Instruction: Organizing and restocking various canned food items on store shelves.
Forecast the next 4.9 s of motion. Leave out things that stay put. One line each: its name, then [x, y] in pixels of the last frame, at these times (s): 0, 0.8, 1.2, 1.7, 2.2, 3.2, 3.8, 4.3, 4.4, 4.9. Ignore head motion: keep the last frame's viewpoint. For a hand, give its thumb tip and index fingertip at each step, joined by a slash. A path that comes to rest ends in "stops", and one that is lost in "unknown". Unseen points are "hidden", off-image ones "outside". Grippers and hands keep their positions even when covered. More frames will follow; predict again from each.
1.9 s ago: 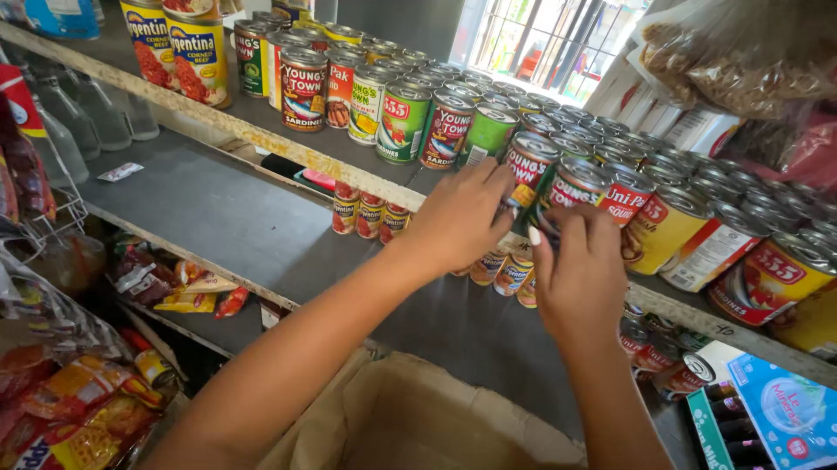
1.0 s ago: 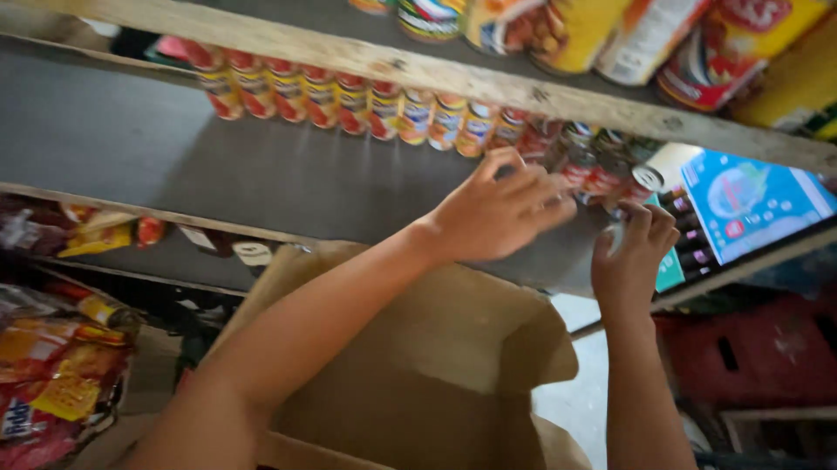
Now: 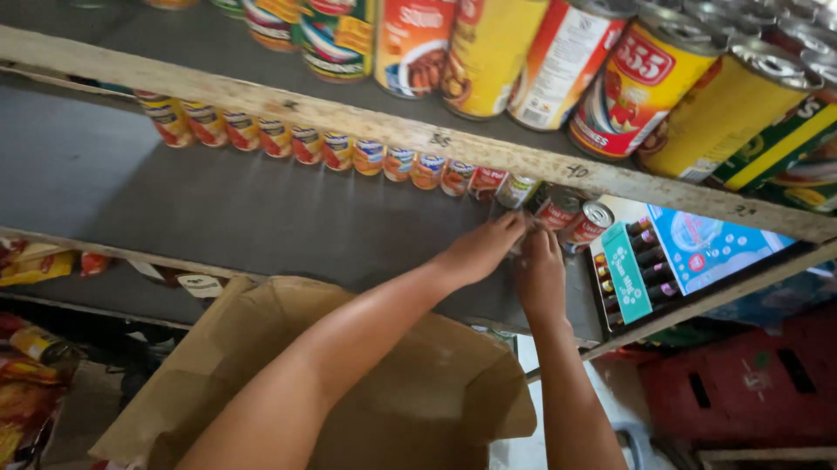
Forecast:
orange Uni Pak squid can: [526, 236] [299, 61] outside outside outside stops
orange Uni Pak squid can: [557, 209] [557, 209] [557, 209] [557, 209] [557, 209] [579, 224] [558, 245] [437, 156] [376, 92] outside
left hand: [507, 244]/[525, 226] [271, 141]/[152, 33] [183, 3]/outside [164, 59]/[138, 4] [228, 181]/[231, 160] [553, 214]/[574, 192] [550, 278]/[550, 231] [399, 226]/[356, 122] [320, 171]/[243, 42] [218, 28]/outside
right hand: [524, 256]/[531, 227] [304, 114]/[368, 57] outside [222, 63]/[195, 21] [301, 188]/[273, 168] [577, 239]/[596, 218] [568, 241]/[596, 232] [417, 218]/[501, 147] [346, 193]/[422, 81] [195, 91]/outside

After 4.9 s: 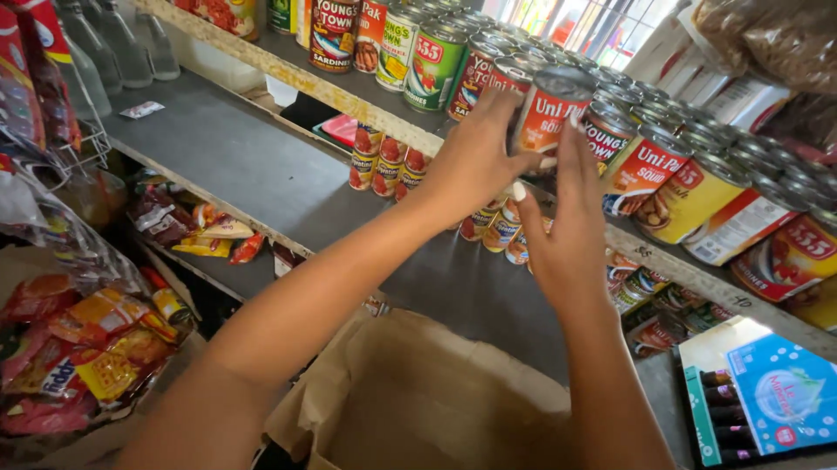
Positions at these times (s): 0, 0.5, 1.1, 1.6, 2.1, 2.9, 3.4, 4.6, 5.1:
orange Uni Pak squid can: [549, 115] [542, 135] stops
orange Uni Pak squid can: [654, 336] [654, 336] [654, 336] [673, 338] [667, 353] [542, 209] [449, 78] [441, 88] [459, 70]
left hand: [540, 155]/[524, 99] [530, 175]/[533, 118] [629, 319]/[658, 304] [657, 339]/[671, 315] [656, 367]/[651, 342] [519, 247]/[517, 167] [442, 94]/[420, 47] [422, 129]/[414, 77] [432, 114]/[439, 82]
right hand: [520, 191]/[570, 124] [536, 235]/[554, 195] [696, 348]/[714, 329] [655, 343]/[679, 336] [655, 369]/[673, 365] [519, 248]/[559, 210] [439, 119]/[488, 58] [445, 136]/[453, 96] [438, 127]/[443, 90]

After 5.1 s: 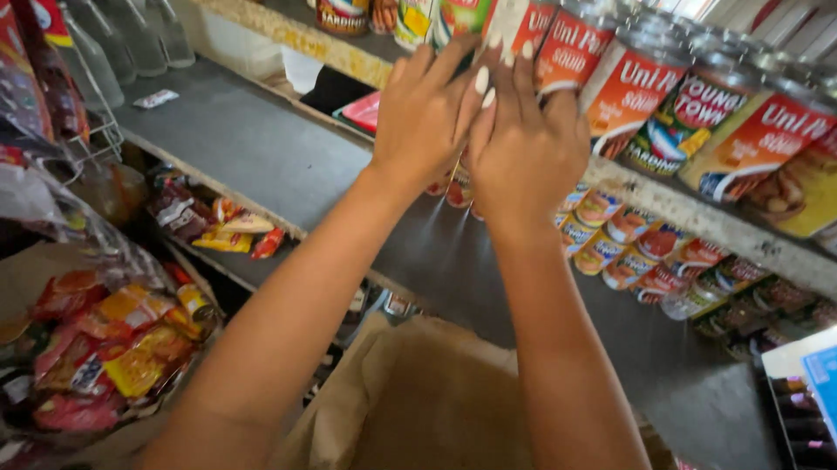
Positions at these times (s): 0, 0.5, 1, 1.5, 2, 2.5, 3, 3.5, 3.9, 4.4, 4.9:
yellow Argentina corned beef can: hidden [555, 177] [555, 177] [563, 174] [515, 237] [484, 236] [477, 255] [443, 243] [426, 243] [399, 243] [399, 243]
yellow Argentina meat loaf can: hidden [585, 192] [585, 192] [597, 190] [552, 274] [538, 293] [526, 285] [482, 277] [465, 268] [449, 253] [431, 238]
yellow Argentina corned beef can: hidden [505, 247] [505, 247] [505, 247] [505, 247] [505, 247] [505, 247] [505, 247] [505, 247] [491, 264] [485, 279]
left hand: [482, 86]/[491, 45] [484, 213]/[506, 192] [560, 186]/[583, 158] [564, 186]/[578, 163] [534, 238]/[512, 203] [514, 243]/[500, 214] [481, 271]/[483, 227] [447, 254]/[446, 211] [423, 239]/[425, 193] [475, 285]/[489, 257] [480, 267]/[503, 240]
right hand: [490, 102]/[499, 54] [549, 257]/[544, 216] [602, 228]/[619, 179] [581, 204]/[603, 182] [562, 260]/[579, 245] [594, 276]/[600, 271] [518, 301]/[549, 277] [486, 305]/[492, 279] [481, 311]/[478, 283] [516, 284]/[508, 231] [504, 286]/[511, 244]

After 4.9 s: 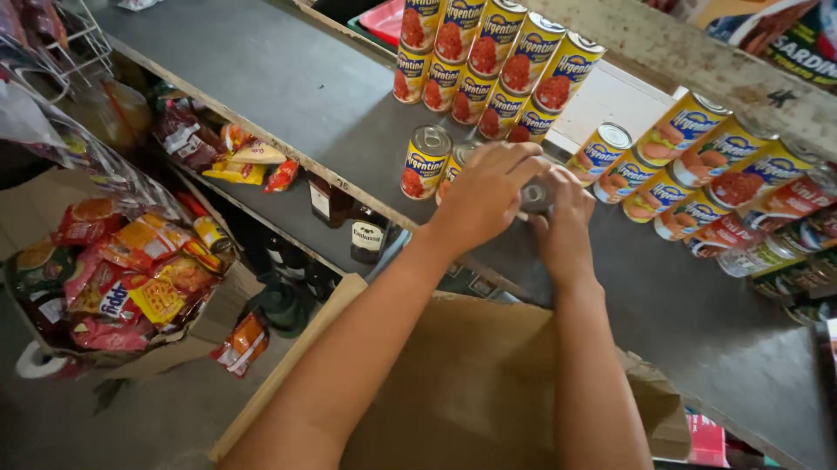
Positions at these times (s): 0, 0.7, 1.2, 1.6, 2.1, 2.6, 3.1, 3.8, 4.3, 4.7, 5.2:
yellow Argentina corned beef can: [424, 163] [424, 163] [424, 163] [424, 163] [413, 144] [400, 122] stops
yellow Argentina corned beef can: [534, 196] [534, 223] [522, 216] [508, 209] [452, 197] [422, 167] [428, 157] stops
yellow Argentina meat loaf can: [680, 129] [680, 129] [680, 129] [680, 129] [680, 129] [680, 129] [680, 129] [687, 106] [671, 105] [573, 153] [526, 196]
yellow Argentina meat loaf can: [718, 151] [718, 151] [718, 151] [718, 151] [718, 151] [718, 151] [718, 151] [726, 123] [726, 129] [632, 178] [572, 221]
left hand: [514, 196]/[544, 163] [542, 207]/[543, 170] [523, 171]/[513, 172] [423, 111]/[417, 100] [431, 135]/[412, 108] [418, 121]/[398, 92] [571, 147]/[585, 108] [684, 120]/[710, 89] [664, 125]/[691, 86] [581, 162]/[569, 126] [542, 190]/[529, 151]
right hand: [536, 221]/[548, 173] [532, 237]/[561, 197] [532, 242]/[549, 219] [501, 228]/[524, 208] [461, 214]/[484, 191] [439, 199]/[449, 172] [588, 196]/[601, 179] [726, 156]/[763, 117] [699, 153]/[722, 138] [627, 180]/[681, 160] [574, 220]/[610, 189]

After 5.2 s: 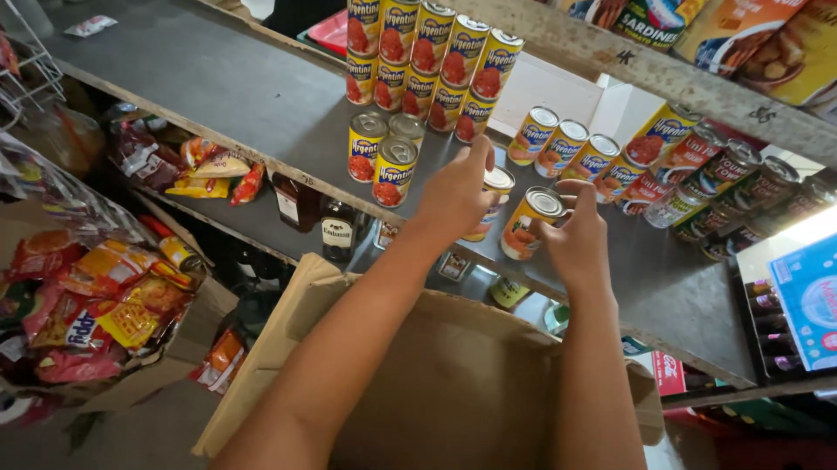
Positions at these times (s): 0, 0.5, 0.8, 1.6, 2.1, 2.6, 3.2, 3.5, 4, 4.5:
yellow Argentina meat loaf can: [487, 202] [481, 197] [480, 198] [427, 180] [400, 158] [395, 149] stops
yellow Argentina meat loaf can: [531, 223] [522, 223] [512, 225] [452, 200] [425, 185] [423, 181] stops
yellow Argentina meat loaf can: [531, 136] [531, 136] [531, 136] [531, 136] [531, 136] [531, 136] [531, 136] [543, 153] [507, 204] [484, 209]
yellow Argentina meat loaf can: [561, 149] [561, 149] [561, 149] [561, 149] [561, 149] [561, 149] [561, 149] [567, 169] [548, 217] [516, 239]
left hand: [500, 195]/[485, 160] [489, 212]/[487, 152] [478, 216]/[483, 171] [418, 183]/[431, 152] [388, 162]/[404, 133] [475, 163]/[489, 119] [531, 161]/[550, 125] [538, 159]/[549, 144] [519, 195]/[519, 151] [492, 205]/[498, 171]
right hand: [533, 222]/[563, 189] [521, 247]/[561, 209] [503, 246]/[520, 220] [447, 223]/[464, 198] [419, 208]/[435, 180] [523, 208]/[532, 181] [582, 186]/[596, 140] [561, 189]/[575, 164] [544, 212]/[581, 179] [518, 236]/[550, 197]

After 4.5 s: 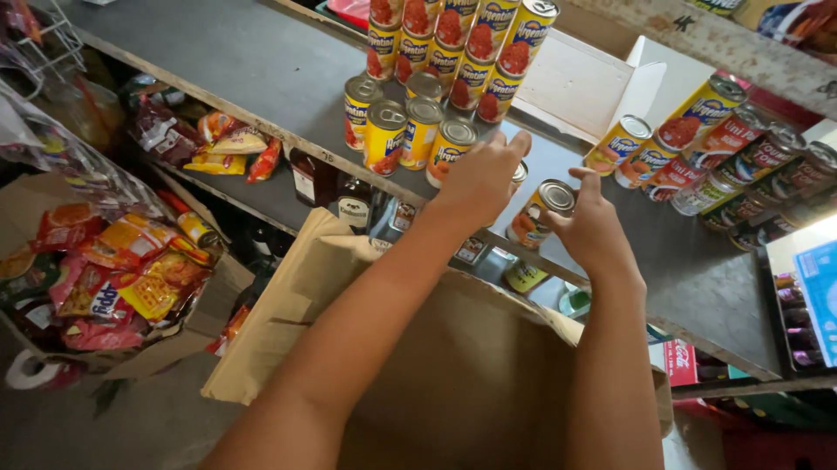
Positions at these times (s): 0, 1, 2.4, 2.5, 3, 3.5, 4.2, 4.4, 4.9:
yellow Argentina meat loaf can: [507, 183] [502, 176] [451, 168] [455, 172] [454, 165] [460, 167] stops
yellow Argentina meat loaf can: [540, 214] [525, 207] [462, 141] [460, 142] [461, 137] [472, 131] stops
yellow Argentina meat loaf can: [616, 145] [616, 145] [616, 145] [616, 145] [616, 145] [616, 145] [616, 145] [616, 145] [639, 149]
open brown cardboard box: [445, 372] [445, 372] [445, 372] [445, 372] [445, 372] [423, 370] [449, 384] stops
left hand: [515, 180]/[523, 144] [499, 191]/[511, 162] [448, 187]/[473, 129] [454, 200]/[475, 138] [452, 191]/[471, 135] [508, 331]/[504, 278] [645, 203]/[648, 180] [655, 154]/[660, 138] [635, 158]/[665, 123]
right hand: [541, 213]/[576, 172] [523, 215]/[511, 210] [468, 201]/[470, 157] [464, 201]/[467, 168] [461, 212]/[467, 169] [490, 263]/[479, 268] [705, 200]/[703, 171] [742, 161]/[771, 105] [735, 124]/[753, 111]

